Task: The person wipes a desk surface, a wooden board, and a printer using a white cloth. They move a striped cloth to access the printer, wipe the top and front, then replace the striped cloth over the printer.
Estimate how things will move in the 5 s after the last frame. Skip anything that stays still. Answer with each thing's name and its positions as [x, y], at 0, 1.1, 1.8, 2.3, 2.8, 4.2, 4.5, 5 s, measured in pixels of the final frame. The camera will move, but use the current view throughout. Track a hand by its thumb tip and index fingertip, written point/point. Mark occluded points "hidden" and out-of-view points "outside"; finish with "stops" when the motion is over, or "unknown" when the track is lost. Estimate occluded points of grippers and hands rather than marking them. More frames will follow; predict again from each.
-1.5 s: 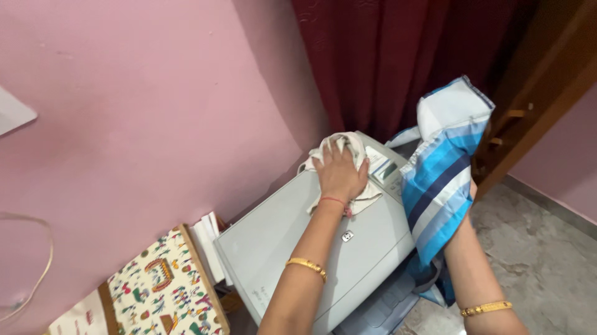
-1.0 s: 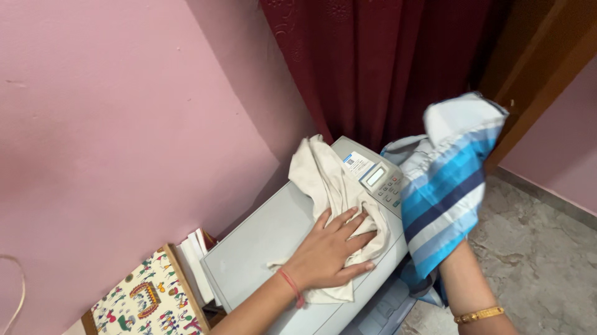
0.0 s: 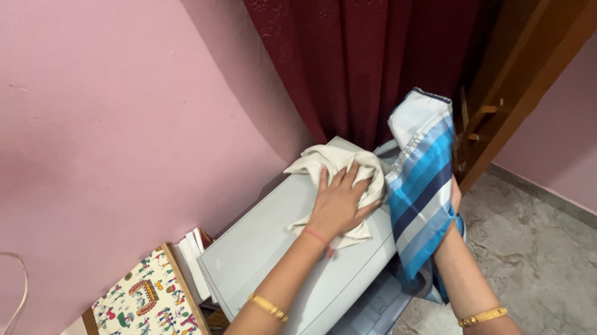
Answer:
white cloth: [338, 184] [382, 198] [340, 182] [267, 264] [308, 254] outside [283, 294] [285, 266]
blue striped cloth: [422, 186] [433, 226] [396, 212] [388, 207] [395, 207] [388, 208] [369, 211] [339, 196]
left hand: [377, 204]/[369, 178] [434, 188]/[421, 195] [366, 180]/[369, 155] [311, 292]/[298, 280] [362, 264]/[336, 239] [337, 292]/[305, 297] [350, 275]/[319, 267] [334, 258]/[305, 248]
right hand: [447, 166]/[423, 156] [479, 216]/[455, 200] [416, 192]/[413, 184] [323, 193]/[322, 173] [332, 187]/[332, 167] [338, 215]/[326, 198] [298, 240]/[282, 226] [279, 209]/[268, 197]

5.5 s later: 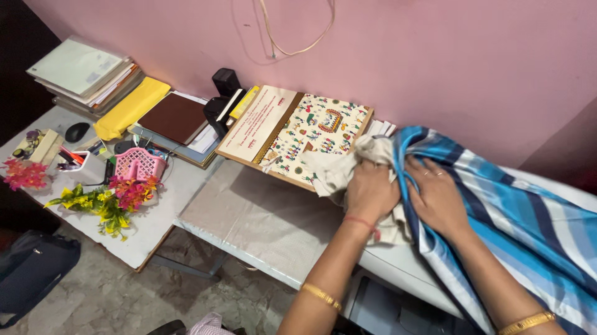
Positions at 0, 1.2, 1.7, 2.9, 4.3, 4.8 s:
white cloth: [362, 179] [368, 216] [358, 223] [423, 215] [441, 206] [420, 191]
blue striped cloth: [494, 228] [448, 205] [452, 207] [538, 242] [554, 243] [550, 245]
left hand: [400, 178]/[385, 168] [367, 223]/[377, 220] [367, 239]/[377, 226] [470, 279]/[454, 247] [487, 184]/[475, 183] [465, 174]/[448, 181]
right hand: [405, 184]/[405, 163] [393, 169]/[405, 148] [397, 162]/[406, 149] [562, 178]/[546, 191] [568, 181]/[546, 179] [561, 178]/[537, 184]

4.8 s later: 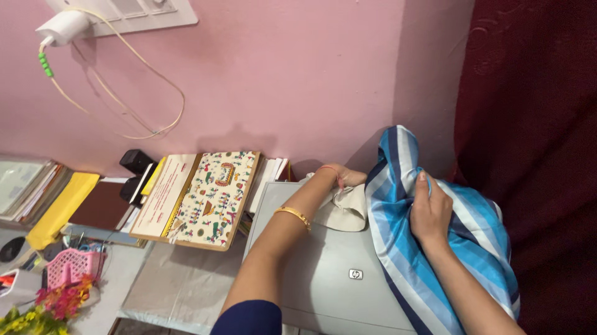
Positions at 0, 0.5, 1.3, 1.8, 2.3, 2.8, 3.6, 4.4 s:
white cloth: [341, 207] [312, 219] [295, 228] [279, 214] [274, 209] [383, 123] [363, 141] [356, 175]
blue striped cloth: [438, 237] [441, 242] [426, 246] [401, 262] [370, 272] [371, 263] [298, 239] [254, 230]
left hand: [373, 179]/[365, 189] [331, 197]/[315, 193] [316, 224]/[307, 206] [291, 203]/[292, 195] [305, 260]/[276, 225] [303, 269]/[299, 258] [225, 230]/[230, 219] [279, 202]/[264, 203]
right hand: [423, 174]/[414, 181] [421, 176]/[415, 182] [379, 199]/[388, 191] [306, 219]/[312, 195] [307, 223]/[298, 188] [414, 95]/[398, 86] [386, 128]/[395, 112] [348, 173]/[354, 179]

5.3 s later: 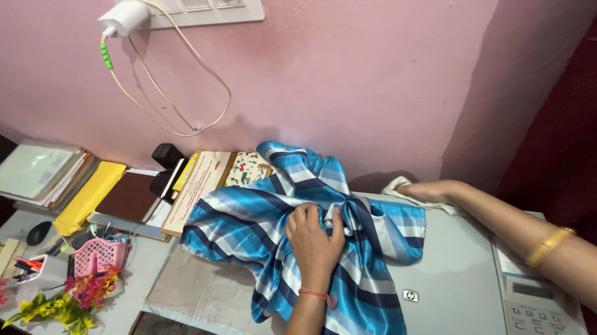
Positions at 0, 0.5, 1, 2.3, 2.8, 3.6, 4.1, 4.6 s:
white cloth: [410, 192] [417, 184] [381, 191] outside [543, 315] outside outside outside
blue striped cloth: [308, 237] [308, 234] [297, 243] [320, 239] [328, 248] [351, 259] [353, 242] [353, 285]
left hand: [336, 210]/[319, 207] [339, 208]/[322, 207] [355, 214]/[334, 193] [364, 223]/[347, 201] [374, 227]/[356, 206] [389, 246]/[372, 227] [364, 167]/[365, 149] [384, 313]/[382, 271]
right hand: [396, 189]/[398, 197] [422, 194]/[434, 199] [385, 222]/[379, 191] outside/[545, 327] [549, 314]/[539, 287] outside/[465, 331] [402, 321]/[437, 252] [390, 302]/[394, 264]

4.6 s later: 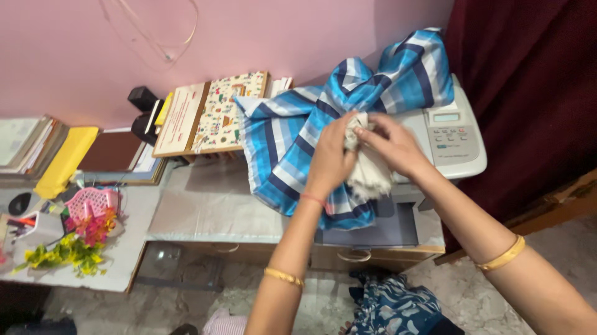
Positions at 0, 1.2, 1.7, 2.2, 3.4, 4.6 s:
white cloth: [366, 163] [296, 129] [363, 207] [366, 215] [353, 196] [331, 193]
blue striped cloth: [336, 126] [366, 114] [362, 110] [365, 116] [373, 103] [360, 118]
left hand: [360, 140]/[355, 108] [273, 123]/[265, 119] [401, 202]/[393, 194] [385, 203]/[378, 202] [395, 197]/[385, 191] [365, 196]/[357, 191]
right hand: [364, 128]/[364, 115] [408, 131]/[421, 132] [408, 133]/[390, 111] [412, 132]/[398, 114] [421, 109]/[434, 102] [394, 135]/[399, 106]

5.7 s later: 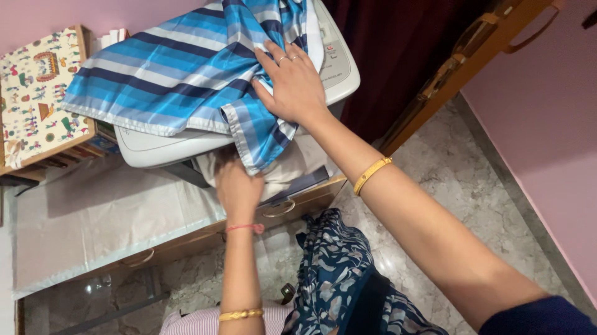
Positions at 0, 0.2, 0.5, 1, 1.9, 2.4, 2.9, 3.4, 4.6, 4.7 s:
white cloth: [275, 169] [278, 168] [281, 171] [276, 184] [123, 244] [194, 221] [194, 225] [196, 219] [195, 189] [201, 192]
blue striped cloth: [210, 74] [206, 75] [207, 72] [192, 90] [197, 97] [183, 100] [196, 39] [190, 73] stops
left hand: [257, 166]/[247, 162] [243, 151]/[241, 143] [228, 165]/[221, 157] [218, 174]/[226, 162] [116, 261]/[110, 250] [174, 230]/[171, 220] [171, 237]/[166, 226] [179, 232]/[172, 223] [218, 179]/[215, 168] [221, 178]/[218, 167]
right hand: [256, 82]/[259, 48] [254, 84]/[257, 48] [253, 84]/[258, 47] [264, 160]/[234, 90] [283, 161]/[232, 90] [262, 137]/[234, 110] [248, 71]/[238, 62] [255, 168]/[223, 99] [267, 160]/[213, 129] [267, 160]/[213, 130]

